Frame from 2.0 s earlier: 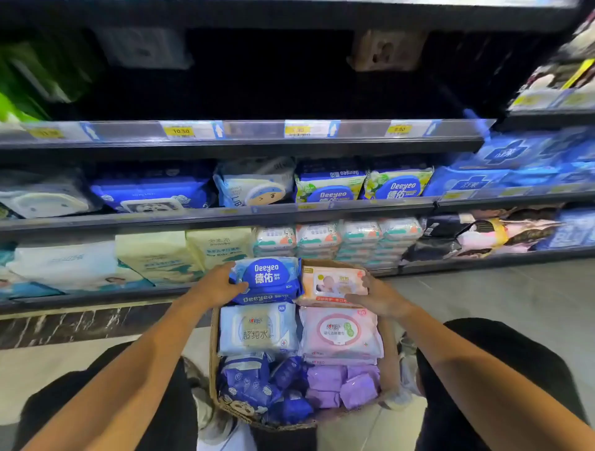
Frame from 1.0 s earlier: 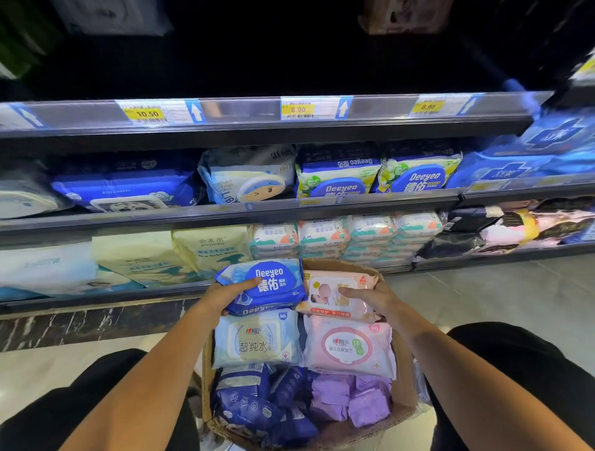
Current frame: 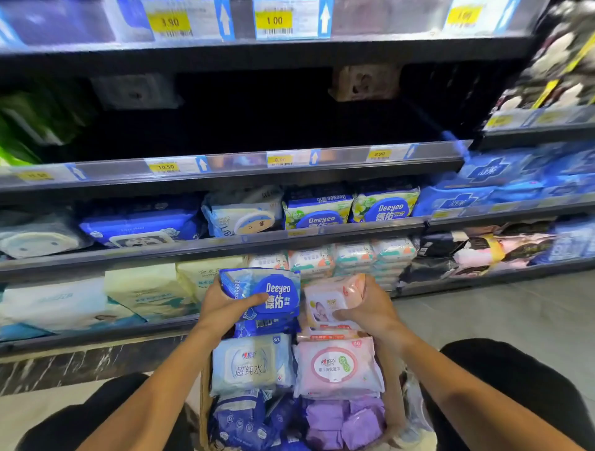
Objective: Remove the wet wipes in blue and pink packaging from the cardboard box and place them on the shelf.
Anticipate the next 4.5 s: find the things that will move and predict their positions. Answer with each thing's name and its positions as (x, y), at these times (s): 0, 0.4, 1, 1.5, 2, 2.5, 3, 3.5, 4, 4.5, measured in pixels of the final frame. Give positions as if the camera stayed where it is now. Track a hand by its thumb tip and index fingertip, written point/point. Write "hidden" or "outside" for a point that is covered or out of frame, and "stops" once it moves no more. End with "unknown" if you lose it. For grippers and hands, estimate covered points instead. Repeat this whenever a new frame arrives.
blue Deeyeo wet wipes pack: (262, 291) (276, 222) (296, 123) (301, 116) (306, 128) (304, 127) (306, 125) (305, 126) (300, 115) (303, 119)
pink baby wet wipes pack: (334, 303) (382, 240) (438, 185) (444, 195) (442, 138) (399, 113) (392, 121) (399, 116) stops
left hand: (267, 301)/(243, 284) (281, 237)/(252, 215) (308, 95)/(289, 113) (324, 95)/(284, 108) (294, 135)/(262, 132) (283, 128)/(272, 143) (299, 137)/(283, 124) (353, 165)/(348, 129) (354, 153)/(340, 124) (325, 179)/(322, 147)
right hand: (332, 317)/(353, 293) (387, 265)/(412, 228) (454, 204)/(494, 172) (466, 206)/(487, 180) (467, 135)/(471, 129) (413, 118)/(435, 91) (424, 129)/(446, 104) (391, 154)/(395, 130) (389, 142)/(390, 125) (379, 180)/(376, 148)

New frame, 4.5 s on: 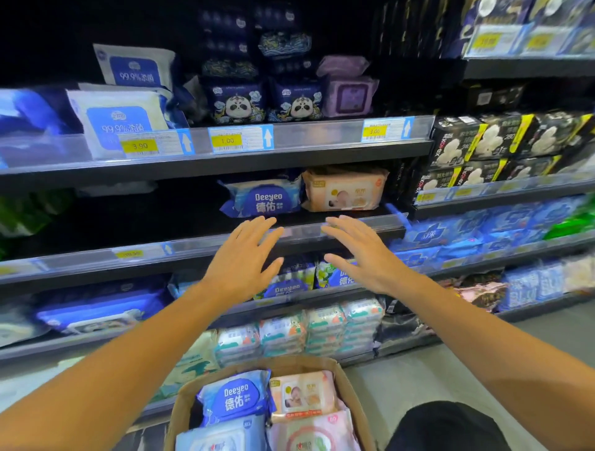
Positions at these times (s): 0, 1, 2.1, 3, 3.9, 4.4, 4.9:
blue Deeyeo wet wipes pack: (235, 395) (237, 396) (233, 394) (240, 367) (240, 216) (255, 198) (262, 207)
pink baby wet wipes pack: (302, 393) (295, 394) (291, 392) (312, 368) (379, 240) (380, 237) (375, 221)
left hand: (281, 258)/(277, 228) (222, 398)/(209, 396) (234, 389)/(214, 400) (244, 380)/(229, 366) (242, 214)/(227, 217) (266, 192)/(243, 196) (256, 218)/(217, 199)
right hand: (328, 256)/(324, 227) (311, 407)/(302, 376) (274, 389)/(308, 393) (307, 379)/(325, 370) (385, 242)/(395, 234) (386, 238)/(395, 230) (380, 224)/(391, 211)

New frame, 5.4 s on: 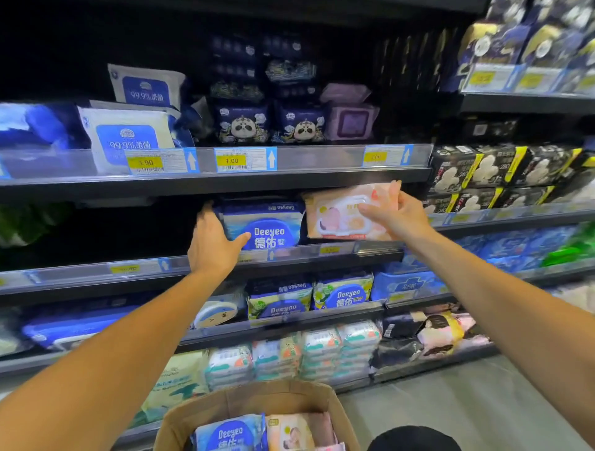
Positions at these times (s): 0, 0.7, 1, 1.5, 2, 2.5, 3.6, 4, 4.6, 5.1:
blue Deeyeo wet wipes pack: (261, 228) (265, 226) (260, 225) (259, 221) stops
blue Deeyeo wet wipes pack: (231, 435) (231, 435) (231, 435) (231, 435) (231, 435) (231, 435) (231, 435) (230, 440) (231, 432) (238, 426)
pink baby wet wipes pack: (299, 431) (299, 431) (299, 431) (299, 431) (299, 431) (299, 431) (290, 431) (296, 434) (290, 427) (287, 423)
left hand: (249, 234)/(210, 206) (252, 259)/(241, 216) (284, 280)/(280, 249) (294, 268)/(288, 232) (299, 250)/(282, 222) (277, 274)/(270, 241) (217, 441)/(208, 433) (228, 447)/outside (243, 428)/(225, 430) (251, 428)/(223, 425)
right hand: (359, 208)/(370, 197) (360, 238)/(375, 210) (331, 258)/(337, 233) (339, 250)/(341, 226) (334, 240)/(339, 223) (328, 276)/(327, 246) (302, 438)/(307, 408) (293, 430)/(317, 429) (285, 427)/(307, 431) (279, 434)/(311, 411)

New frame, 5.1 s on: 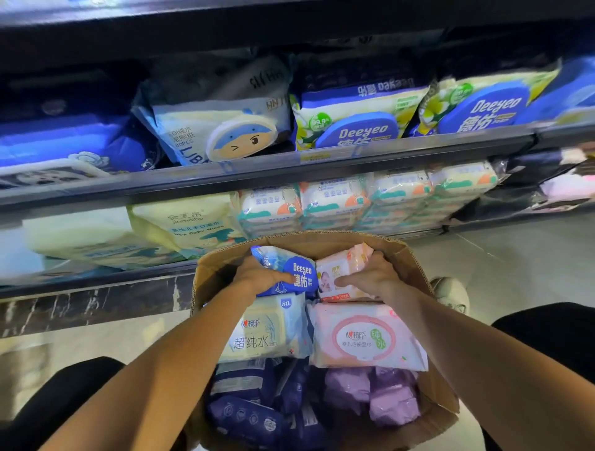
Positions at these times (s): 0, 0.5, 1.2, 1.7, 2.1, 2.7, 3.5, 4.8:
blue Deeyeo wet wipes pack: (285, 271) (267, 268) (222, 183) hidden outside outside outside outside
pink baby wet wipes pack: (344, 273) (378, 274) outside hidden outside outside outside outside
left hand: (301, 277)/(268, 267) (279, 282)/(255, 261) (253, 239)/(168, 164) unknown
right hand: (334, 283)/(371, 260) (373, 295)/(405, 250) outside unknown

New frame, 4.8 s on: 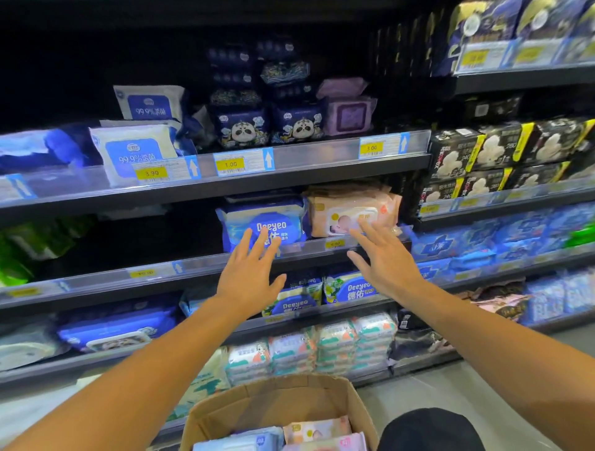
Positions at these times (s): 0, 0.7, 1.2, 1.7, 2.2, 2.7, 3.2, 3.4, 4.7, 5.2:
blue Deeyeo wet wipes pack: (264, 223) (264, 222) (264, 217) (262, 211) stops
blue Deeyeo wet wipes pack: (258, 431) (258, 431) (258, 431) (258, 431) (258, 431) (258, 431) (254, 435) (254, 437) (253, 427) (244, 406)
pink baby wet wipes pack: (318, 430) (318, 430) (318, 430) (318, 430) (318, 430) (318, 430) (315, 438) (314, 437) (303, 429) (317, 405)
left hand: (286, 272)/(276, 233) (297, 261)/(282, 228) (296, 255)/(281, 227) (274, 299)/(274, 265) (235, 402)/(237, 386) (239, 428)/(235, 429) (249, 446)/(235, 448) (251, 441)/(234, 442) (260, 442)/(246, 443) (252, 421)/(243, 409)
right hand: (351, 253)/(352, 228) (351, 243)/(353, 220) (348, 239)/(353, 217) (328, 291)/(321, 262) (316, 397)/(308, 375) (317, 425)/(333, 414) (323, 433)/(334, 435) (315, 436)/(330, 439) (291, 440)/(310, 433) (312, 417)/(322, 406)

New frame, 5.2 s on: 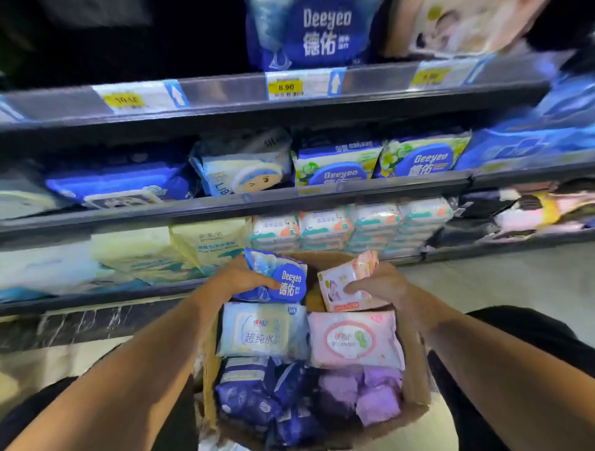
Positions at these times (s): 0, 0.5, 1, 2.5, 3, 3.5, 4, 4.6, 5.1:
blue Deeyeo wet wipes pack: (274, 278) (266, 253) (292, 64) (321, 13) (317, 13) (321, 12) (320, 11) (319, 6) (318, 12)
pink baby wet wipes pack: (351, 283) (398, 244) (535, 130) outside outside outside outside (466, 1) (457, 20)
left hand: (282, 291)/(271, 278) (270, 264)/(255, 247) (287, 110)/(268, 98) (304, 47)/(254, 50) (300, 50)/(247, 54) (302, 50)/(246, 53) (302, 53)/(244, 52) stops
right hand: (346, 293)/(356, 284) (397, 262)/(412, 242) (527, 153)/(539, 127) outside outside outside (468, 8)/(498, 45) (457, 40)/(486, 36) (500, 7)/outside

